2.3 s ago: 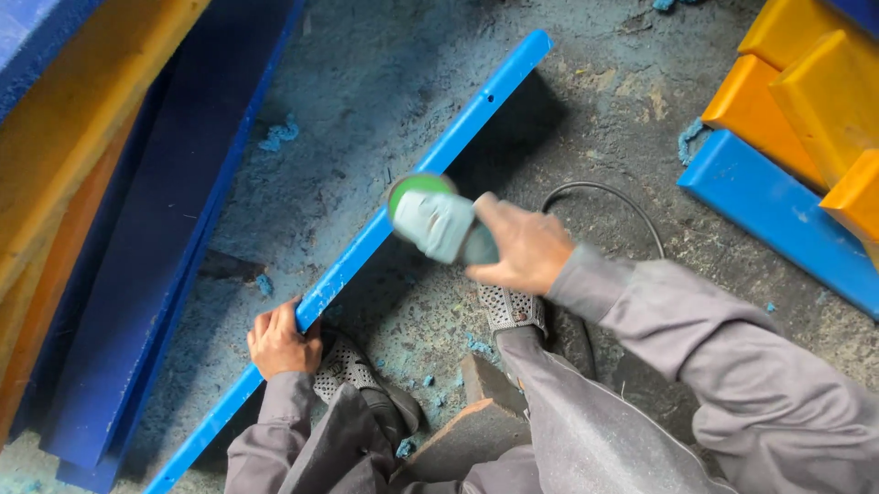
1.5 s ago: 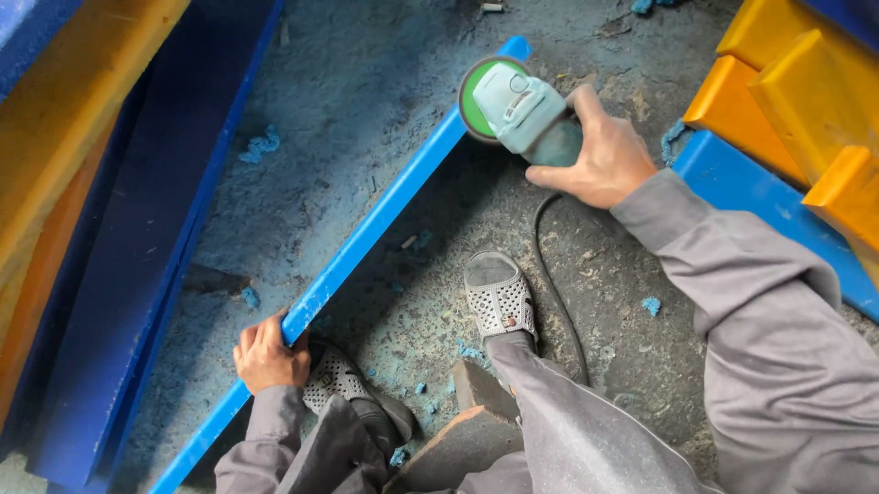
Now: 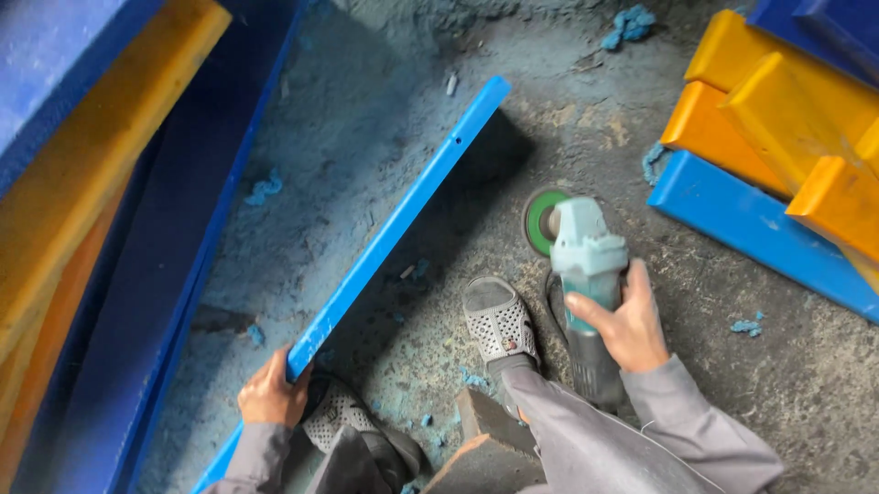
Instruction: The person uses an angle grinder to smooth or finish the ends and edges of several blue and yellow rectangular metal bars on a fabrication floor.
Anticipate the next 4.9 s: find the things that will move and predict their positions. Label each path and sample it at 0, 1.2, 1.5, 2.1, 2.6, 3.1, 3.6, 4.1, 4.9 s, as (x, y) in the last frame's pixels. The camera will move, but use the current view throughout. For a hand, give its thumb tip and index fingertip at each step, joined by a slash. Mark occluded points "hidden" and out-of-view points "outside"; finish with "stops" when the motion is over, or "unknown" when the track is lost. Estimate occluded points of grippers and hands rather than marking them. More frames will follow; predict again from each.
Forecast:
angle grinder with green disc: (588, 281) (582, 99) (526, 94) (373, 268) (299, 328) (468, 149) (497, 131) (335, 320) (570, 33)
long light blue bar: (360, 277) (371, 180) (391, 153) (362, 180) (334, 202) (363, 177) (366, 183) (352, 204) (410, 140)
left hand: (310, 364)/(291, 349) (270, 340)/(245, 318) (240, 361)/(217, 349) (241, 365)/(222, 347) (233, 371)/(218, 353) (238, 374)/(220, 354) (235, 376)/(222, 353) (236, 375)/(221, 356) (263, 355)/(243, 337)
right hand: (572, 299)/(601, 264) (558, 123)/(607, 72) (510, 125)/(553, 70) (375, 300)/(382, 244) (310, 356)/(301, 299) (465, 185)/(485, 124) (486, 165)/(523, 116) (345, 350)/(344, 293) (556, 76)/(598, 18)

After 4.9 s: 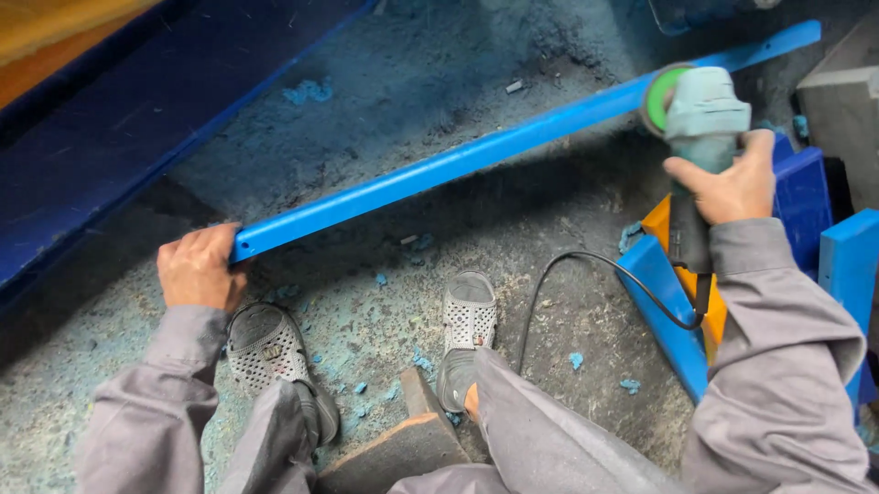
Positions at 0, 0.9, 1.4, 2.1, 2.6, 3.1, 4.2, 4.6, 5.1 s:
angle grinder with green disc: (702, 144) (413, 261) (266, 317) (258, 321) (394, 292) (316, 294) (832, 349) (798, 378) (842, 480)
long light blue bar: (515, 141) (428, 188) (418, 217) (409, 229) (405, 229) (409, 208) (535, 167) (545, 187) (533, 169)
left hand: (246, 259)/(238, 229) (229, 275)/(218, 246) (238, 274)/(230, 251) (237, 277)/(227, 255) (233, 279)/(221, 254) (227, 285)/(214, 260) (257, 267)/(231, 212) (248, 249)/(221, 201) (309, 221)/(294, 179)
right hand: (670, 169)/(728, 147) (403, 294)/(436, 251) (261, 354)/(284, 300) (250, 354)/(282, 306) (376, 311)/(416, 285) (302, 328)/(341, 286) outside/(806, 296) outside/(765, 329) outside/(811, 419)

